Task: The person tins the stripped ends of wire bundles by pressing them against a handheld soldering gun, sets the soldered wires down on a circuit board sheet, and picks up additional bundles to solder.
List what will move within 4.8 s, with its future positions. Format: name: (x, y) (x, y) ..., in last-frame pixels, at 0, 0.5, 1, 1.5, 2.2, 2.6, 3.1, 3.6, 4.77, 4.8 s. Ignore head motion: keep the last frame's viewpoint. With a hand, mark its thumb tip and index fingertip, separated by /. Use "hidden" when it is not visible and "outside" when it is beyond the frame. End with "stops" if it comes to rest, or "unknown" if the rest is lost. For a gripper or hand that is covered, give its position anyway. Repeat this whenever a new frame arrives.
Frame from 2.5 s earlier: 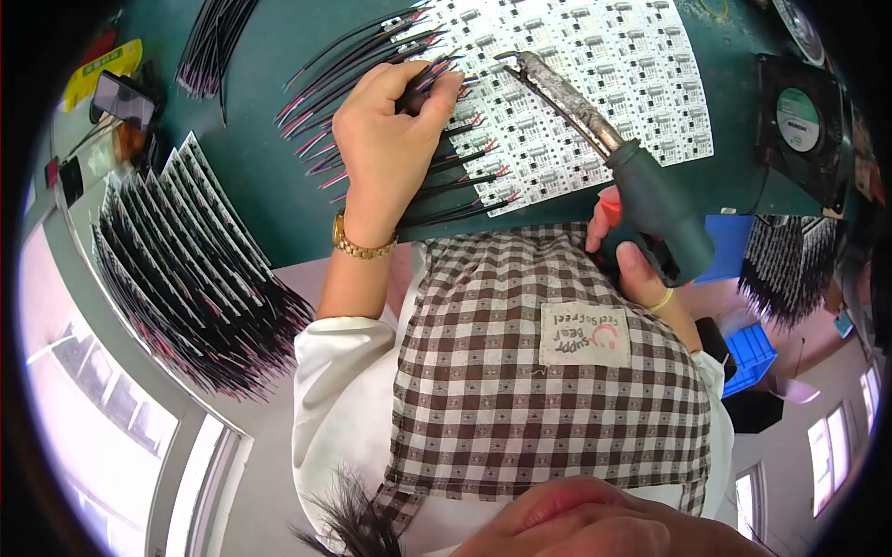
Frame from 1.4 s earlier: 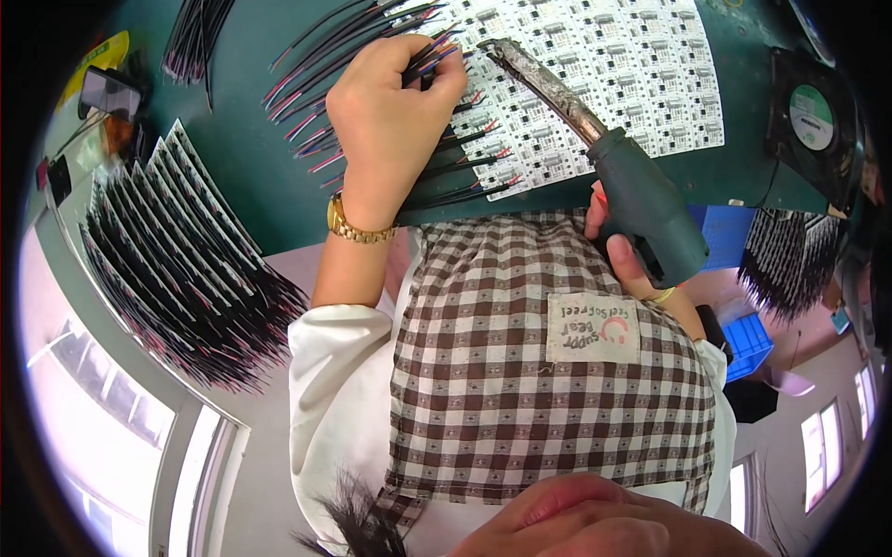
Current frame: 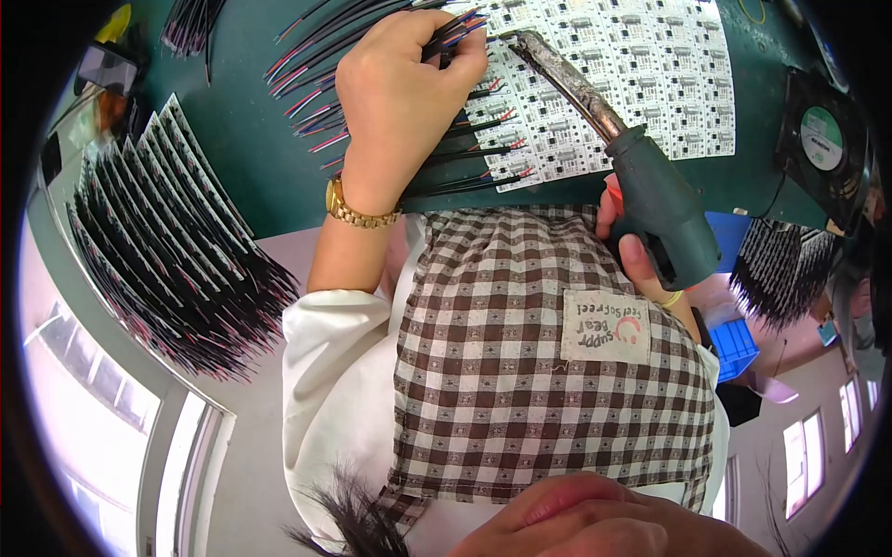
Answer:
dark green soldering gun: (641, 167) (651, 162) (682, 169) (664, 166) (638, 156) (647, 156) (672, 171) (645, 165) (666, 169) (667, 171)
bundle of black wires with blue tips: (439, 40) (441, 42) (442, 40) (450, 59) (442, 51) (445, 42) (443, 36) (446, 40) (380, 79) (417, 88)
left hand: (475, 33)/(452, 24) (475, 33)/(453, 24) (475, 36)/(454, 24) (483, 57)/(457, 46) (475, 52)/(445, 43) (483, 37)/(446, 36) (480, 38)/(446, 36) (484, 47)/(451, 39) (404, 60)/(393, 51) (445, 64)/(430, 61)
right hand: (609, 233)/(602, 217) (621, 234)/(615, 195) (645, 248)/(630, 169) (629, 240)/(617, 175) (603, 230)/(594, 218) (613, 233)/(604, 200) (636, 242)/(626, 176) (609, 245)/(608, 186) (628, 234)/(620, 175) (628, 236)/(620, 175)

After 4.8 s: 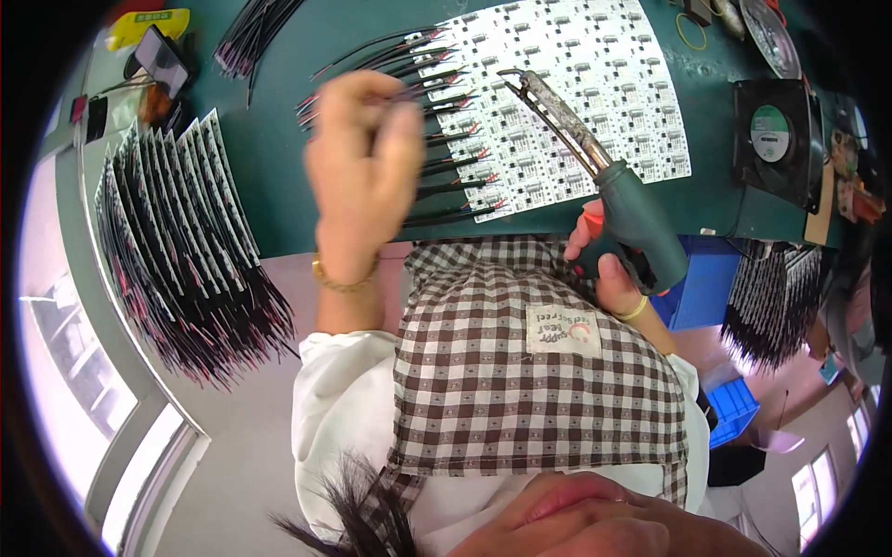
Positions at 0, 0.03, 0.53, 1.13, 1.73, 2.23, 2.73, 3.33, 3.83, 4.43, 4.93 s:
dark green soldering gun: (624, 195) (625, 196) (614, 215) (598, 211) (618, 211) (596, 220) (620, 220) (620, 236) (605, 238) (650, 252) (607, 239)
bundle of black wires with blue tips: (383, 114) (411, 126) (444, 115) (444, 117) (448, 111) (445, 113) (450, 115) (445, 142) (450, 141) (450, 136) (452, 134)
left hand: (402, 100)/(395, 94) (433, 107)/(422, 106) (468, 120)/(457, 114) (470, 121)/(457, 114) (470, 121)/(458, 112) (465, 122)/(456, 112) (467, 125)/(457, 108) (469, 138)/(460, 136) stops
right hand: (594, 259)/(584, 206) (594, 260)/(584, 206) (597, 289)/(581, 225) (573, 281)/(572, 242) (596, 275)/(584, 227) (567, 285)/(573, 250) (593, 282)/(588, 226) (587, 294)/(586, 245) (579, 300)/(581, 249) (606, 306)/(599, 246) (585, 309)/(582, 254)

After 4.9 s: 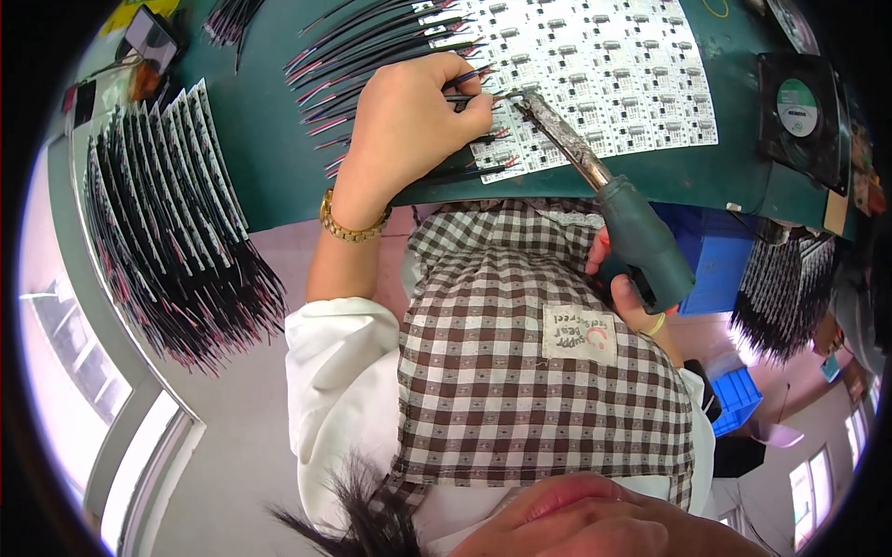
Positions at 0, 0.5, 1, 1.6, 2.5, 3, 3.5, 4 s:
dark green soldering gun: (627, 212) (624, 214) (656, 218) (648, 220) (631, 235) (628, 238) (656, 231) (636, 234)
bundle of black wires with blue tips: (454, 91) (451, 92) (458, 95) (464, 126) (472, 124) (475, 118) stops
left hand: (479, 100)/(466, 94) (478, 101)/(458, 92) (482, 108)/(470, 96) (477, 129)/(477, 103) (494, 119)/(482, 112) (495, 119)/(482, 112) (497, 120)/(485, 110) (493, 126)/(486, 117)
right hand: (604, 289)/(598, 228) (594, 285)/(596, 240) (624, 298)/(616, 213) (618, 294)/(611, 216) (603, 288)/(600, 270) (595, 294)/(598, 261) (635, 293)/(619, 246) (604, 285)/(599, 272)

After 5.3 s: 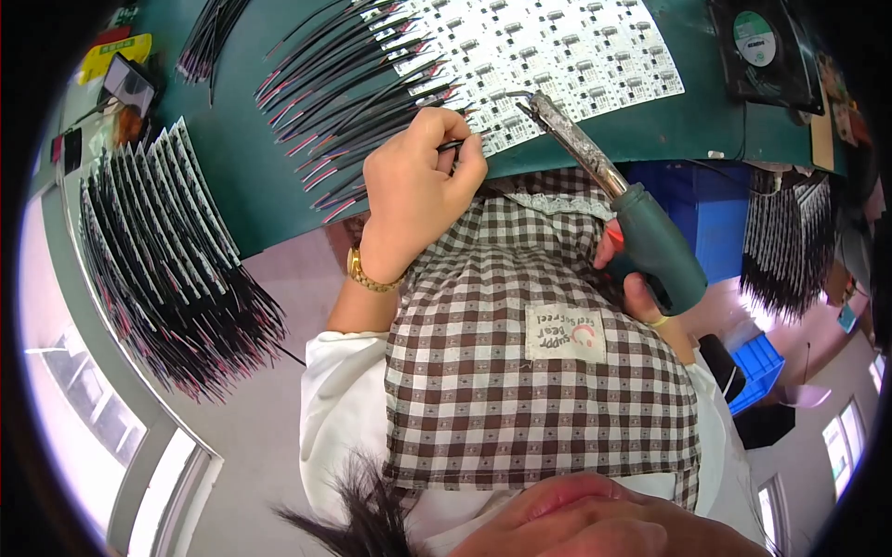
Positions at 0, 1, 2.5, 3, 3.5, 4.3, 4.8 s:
dark green soldering gun: (644, 219) (649, 231) (627, 237) (656, 216) (621, 166) (586, 158) (633, 157)
right hand: (614, 273)/(607, 237) (621, 296)/(607, 224) (600, 270)/(606, 243) (617, 274)/(614, 202) (603, 227)/(584, 176) (572, 230)/(562, 168) (605, 226)/(589, 161)

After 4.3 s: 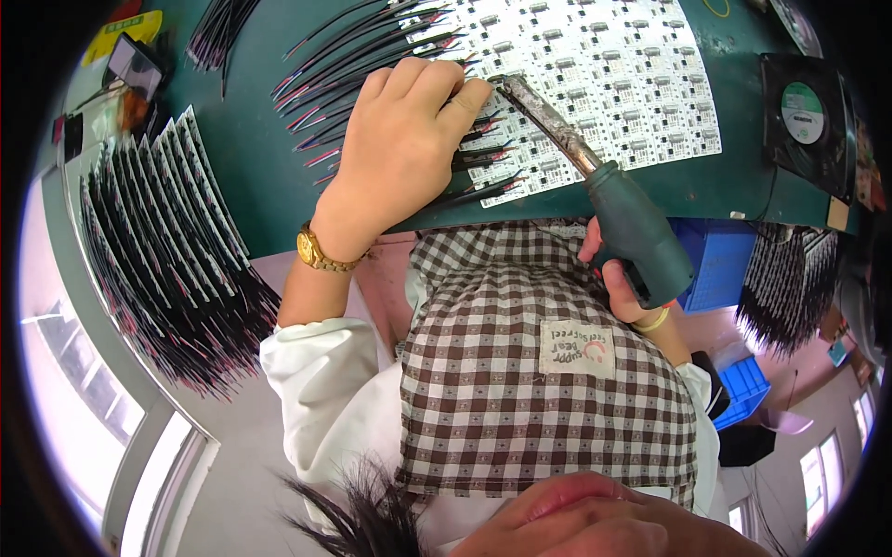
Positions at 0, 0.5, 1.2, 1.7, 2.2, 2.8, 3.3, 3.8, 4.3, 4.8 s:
dark green soldering gun: (620, 202) (666, 210) (652, 236) (629, 228) (648, 238) (653, 239) (652, 242) (655, 281) (647, 280) (694, 276)
white circuit board sheet with wires: (571, 81) (571, 81) (571, 81) (571, 81) (571, 81) (571, 81) (571, 81) (571, 81) (571, 81) (586, 104)
left hand: (436, 113)/(484, 87) (438, 115)/(481, 91) (463, 151)/(490, 125) (471, 146)/(492, 119) (466, 143)/(494, 117) (464, 173)/(498, 143) (482, 209)/(513, 177) (481, 211)/(514, 183) (487, 205)/(513, 179) (479, 201)/(521, 179)
right hand: (597, 272)/(595, 207) (629, 274)/(622, 205) (624, 291)/(616, 245) (607, 300)/(597, 239) (616, 308)/(606, 239) (618, 312)/(611, 233) (609, 302)/(609, 251) (635, 329)/(616, 293) (622, 327)/(610, 295) (677, 329)/(642, 259)

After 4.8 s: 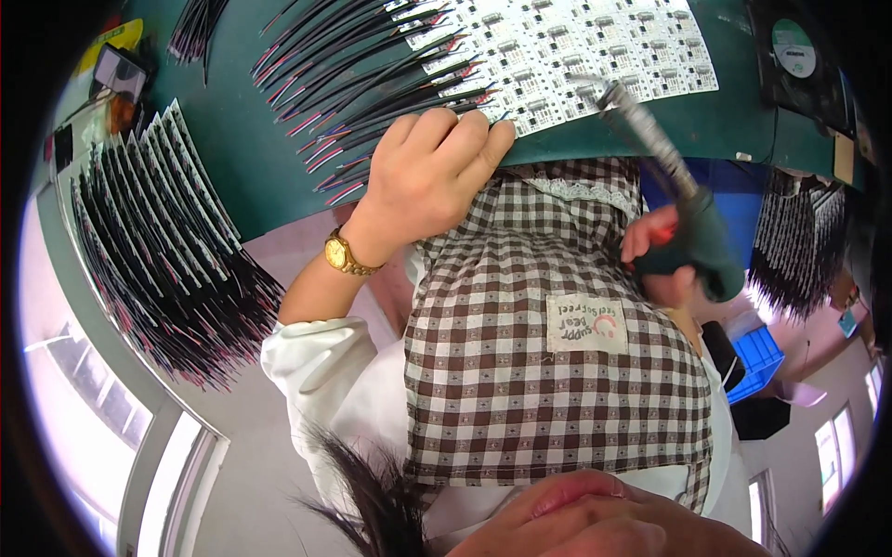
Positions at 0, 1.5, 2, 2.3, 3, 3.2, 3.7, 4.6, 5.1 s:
dark green soldering gun: (701, 223) (768, 140) (767, 129) (768, 107) (754, 109) (755, 107) (704, 60) (642, 97) (655, 94)
white circuit board sheet with wires: (560, 42) (547, 63) stops
bundle of black wires with red tips: hidden hidden hidden outside hidden hidden outside (369, 10) (368, 10)
left hand: (465, 157)/(505, 128) (232, 59)/(213, 32) unknown
right hand: (689, 279)/(645, 210) (719, 185)/(714, 119) (719, 181)/(712, 117) (723, 157)/(715, 98) (703, 158)/(697, 99) (702, 156)/(696, 98) (668, 139)/(653, 75) (600, 181)/(586, 153) (606, 180)/(592, 140)

